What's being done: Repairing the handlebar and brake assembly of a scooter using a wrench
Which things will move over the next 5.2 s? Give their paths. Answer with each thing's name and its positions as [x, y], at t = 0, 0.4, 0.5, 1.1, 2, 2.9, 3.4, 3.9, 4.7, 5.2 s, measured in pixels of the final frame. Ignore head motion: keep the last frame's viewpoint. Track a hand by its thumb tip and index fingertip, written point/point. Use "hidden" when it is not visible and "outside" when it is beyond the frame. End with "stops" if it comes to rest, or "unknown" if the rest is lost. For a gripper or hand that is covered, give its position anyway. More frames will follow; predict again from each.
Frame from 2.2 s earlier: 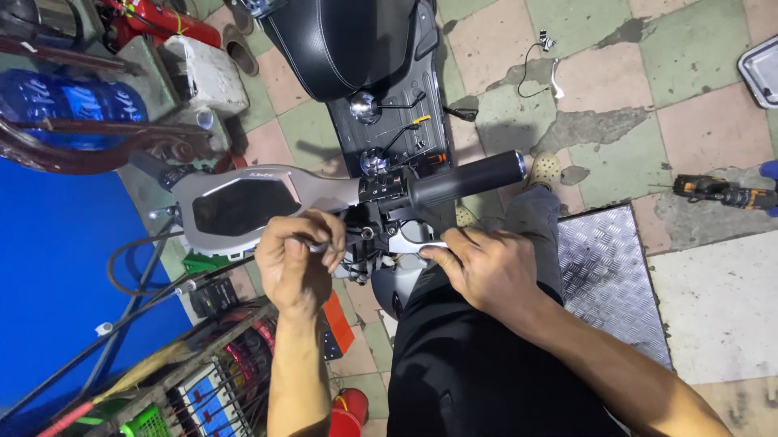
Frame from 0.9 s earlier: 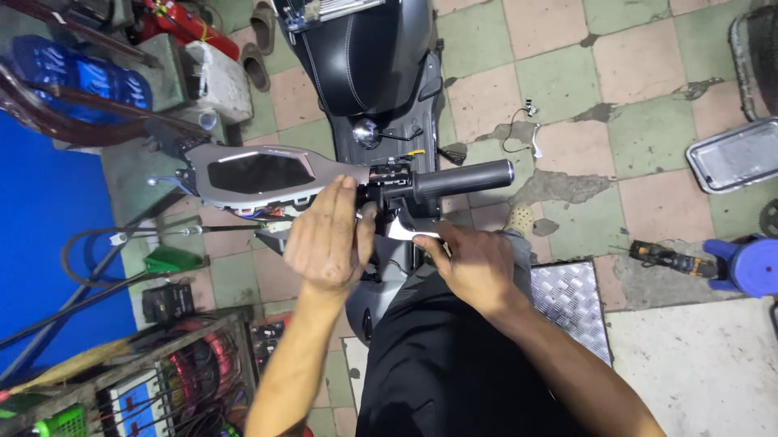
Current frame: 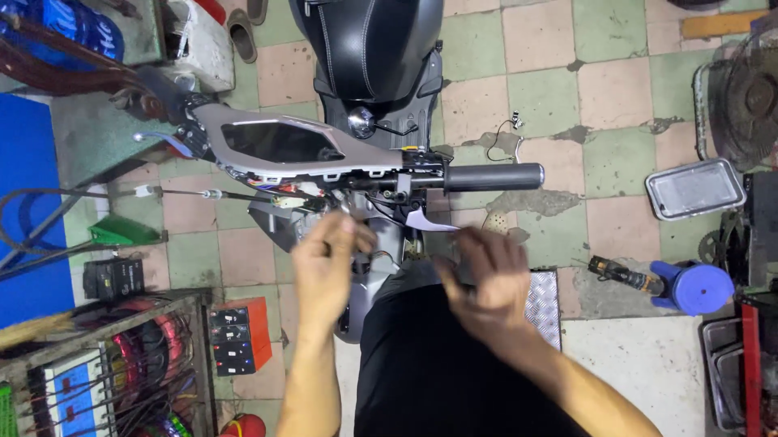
silver hex key wrench: [349, 215] [368, 259] [368, 254] [375, 224] [395, 221] [372, 218] [358, 187] [340, 186] [396, 217] [394, 215]
silver brake lever: [440, 227] [445, 232] [444, 235] [454, 239] stops
left hand: [345, 219]/[365, 221] [360, 227]/[371, 221] [361, 221]/[373, 217] [375, 189]/[377, 205] [373, 182]/[377, 187] [373, 182]/[371, 179] [371, 173]/[358, 168] [325, 180]/[323, 178] [376, 191]/[369, 179] [374, 188]/[378, 182]
right hand: [435, 259]/[453, 237] [461, 237]/[461, 245] [461, 238]/[459, 255] [389, 274]/[379, 251] [415, 252]/[403, 262] [368, 252]/[367, 272] [327, 252]/[336, 271] [299, 229]/[306, 230] [408, 262]/[426, 280] [412, 249]/[427, 271]

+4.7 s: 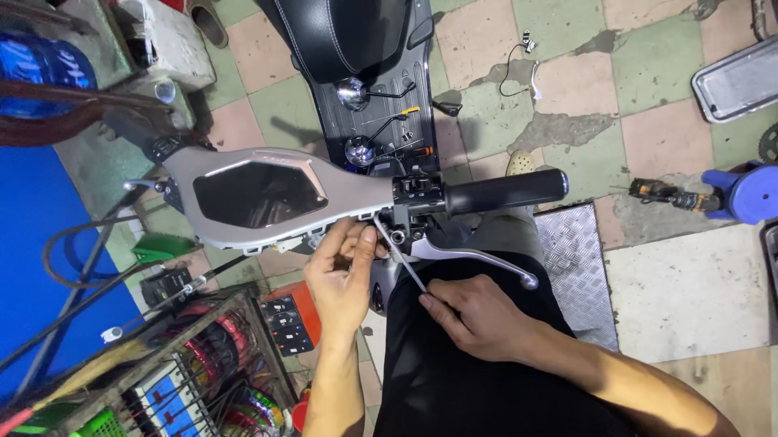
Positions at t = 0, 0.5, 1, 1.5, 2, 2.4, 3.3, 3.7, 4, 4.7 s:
silver hex key wrench: [400, 255] [398, 249] [379, 252] [335, 232] [340, 229] [380, 252] [404, 257] [361, 248] [353, 230] [399, 254]
left hand: [371, 235]/[362, 218] [370, 222]/[373, 215] [365, 221]/[372, 223] [329, 256]/[319, 236] [334, 237]/[331, 231] [380, 247]/[367, 223] [374, 234]/[366, 214] [364, 225]/[354, 217] [355, 233]/[353, 224] [377, 237]/[362, 216]
right hand: [423, 302]/[446, 314] [425, 286]/[445, 305] [385, 297]/[403, 320] [316, 275]/[332, 280] [305, 278]/[313, 273] [388, 299]/[406, 320] [430, 285]/[452, 318] [337, 290]/[349, 299] [335, 293]/[351, 305] [430, 288]/[434, 320]

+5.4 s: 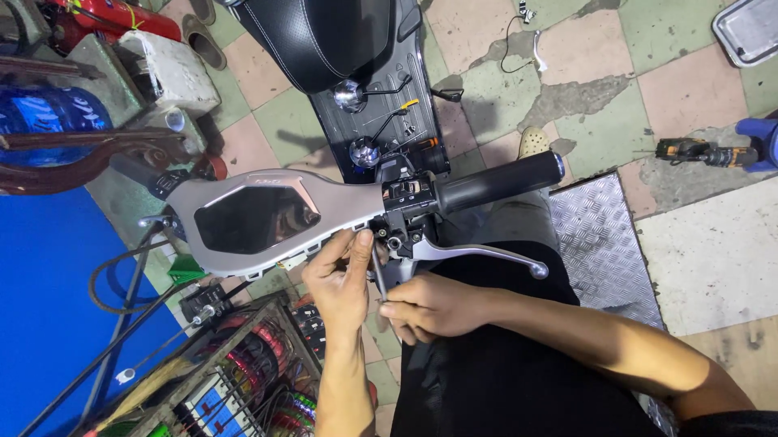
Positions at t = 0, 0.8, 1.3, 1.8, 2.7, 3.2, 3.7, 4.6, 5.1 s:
silver hex key wrench: [378, 272] [375, 269] [397, 265] [393, 271] [386, 269] [402, 266] [411, 261] [387, 268] [367, 242]
left hand: [370, 234]/[368, 226] [374, 250]/[355, 229] [378, 251]/[355, 227] [371, 241]/[361, 230] [376, 252]/[359, 227] [379, 240]/[378, 249] [367, 235]/[367, 235] [371, 237]/[370, 267] [361, 231]/[372, 237]
right hand: [381, 311]/[407, 338] [381, 307]/[398, 331] [431, 300]/[447, 327] [408, 305]/[433, 331] [400, 311]/[418, 337] [428, 303]/[444, 340] [451, 291]/[445, 296] [397, 305]/[407, 325] [365, 300]/[369, 302]

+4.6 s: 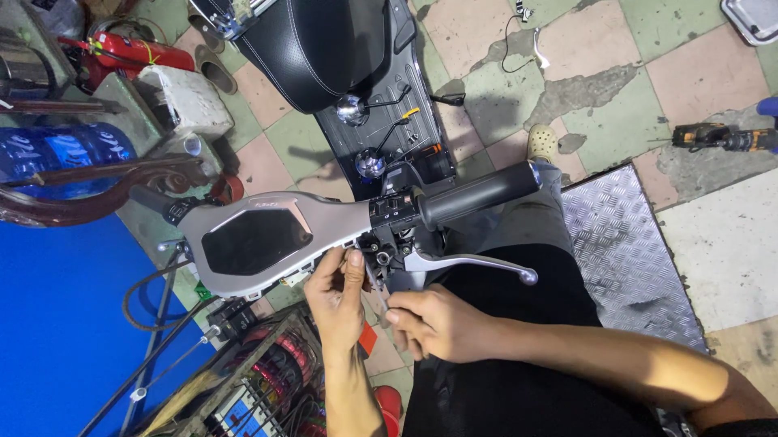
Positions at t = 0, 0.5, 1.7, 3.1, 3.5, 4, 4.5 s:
silver hex key wrench: [376, 282] [359, 256] [370, 261] [364, 268] [367, 255] [363, 252] [336, 250]
left hand: [357, 253]/[359, 281] [349, 247]/[362, 251] [379, 273]/[371, 267] [373, 286]/[368, 268] [384, 279]/[379, 263] [370, 288]/[362, 256] [333, 278]/[333, 258]
right hand: [388, 316]/[399, 335] [362, 311]/[367, 313] [418, 241]/[379, 197] [432, 240]/[386, 196] [431, 241]/[384, 195] [430, 240]/[388, 194] [421, 247]/[384, 201]

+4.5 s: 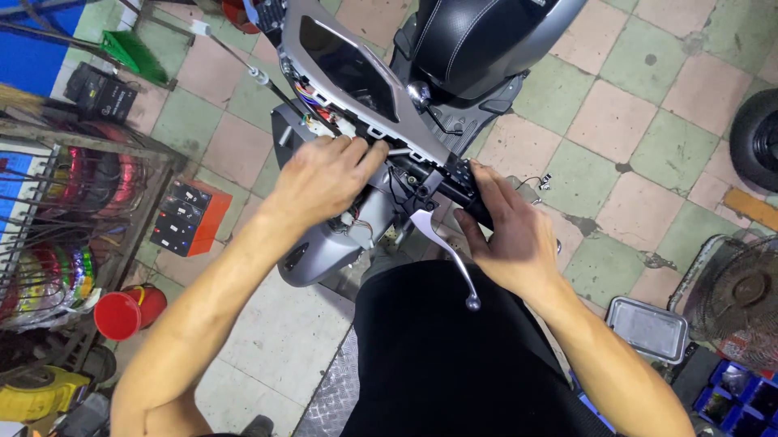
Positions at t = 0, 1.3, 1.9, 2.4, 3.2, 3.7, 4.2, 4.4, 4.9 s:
silver hex key wrench: [389, 153] [423, 182] [375, 146] [381, 171] [413, 194] [413, 194] [418, 192] [411, 192] [389, 179]
left hand: [364, 165]/[376, 154] [422, 219]/[413, 187] [358, 144]/[349, 134] [354, 189]/[354, 179] [409, 226]/[409, 227] [406, 231]/[408, 230] [425, 230]/[423, 227] [402, 233]/[402, 230] [358, 205]/[360, 200]

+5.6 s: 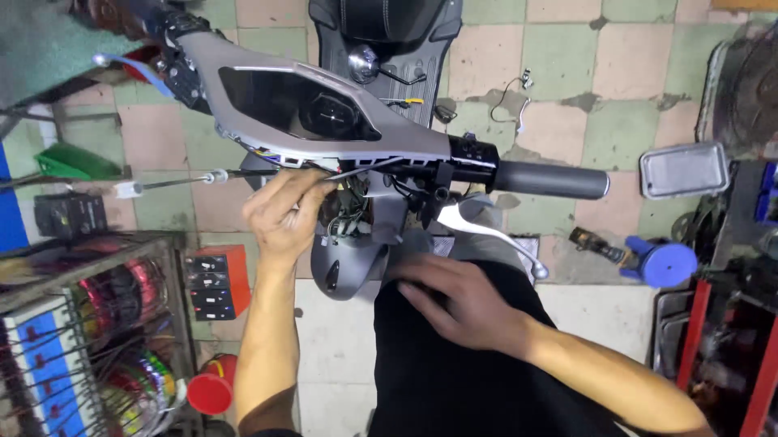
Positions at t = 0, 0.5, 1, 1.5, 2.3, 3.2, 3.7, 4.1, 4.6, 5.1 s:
silver hex key wrench: [356, 171] [421, 201] [430, 196] [422, 205] [384, 167] [411, 203] [424, 208] [408, 209] [381, 176] [385, 180]
left hand: [329, 177]/[329, 179] [388, 223]/[389, 221] [409, 163]/[406, 158] [401, 164]/[402, 159] [392, 182]/[386, 165] [421, 199]/[410, 169] [405, 194]/[400, 170] [418, 176]/[422, 165] [408, 170]/[408, 161] [398, 167]/[398, 159]
right hand: [403, 291]/[389, 274] [417, 224]/[412, 257] [448, 225]/[446, 252] [449, 245]/[432, 263] [326, 197]/[333, 212] [397, 248]/[405, 276] [445, 246]/[452, 278] [387, 241]/[408, 282] [321, 234]/[326, 224] [334, 220]/[344, 227]

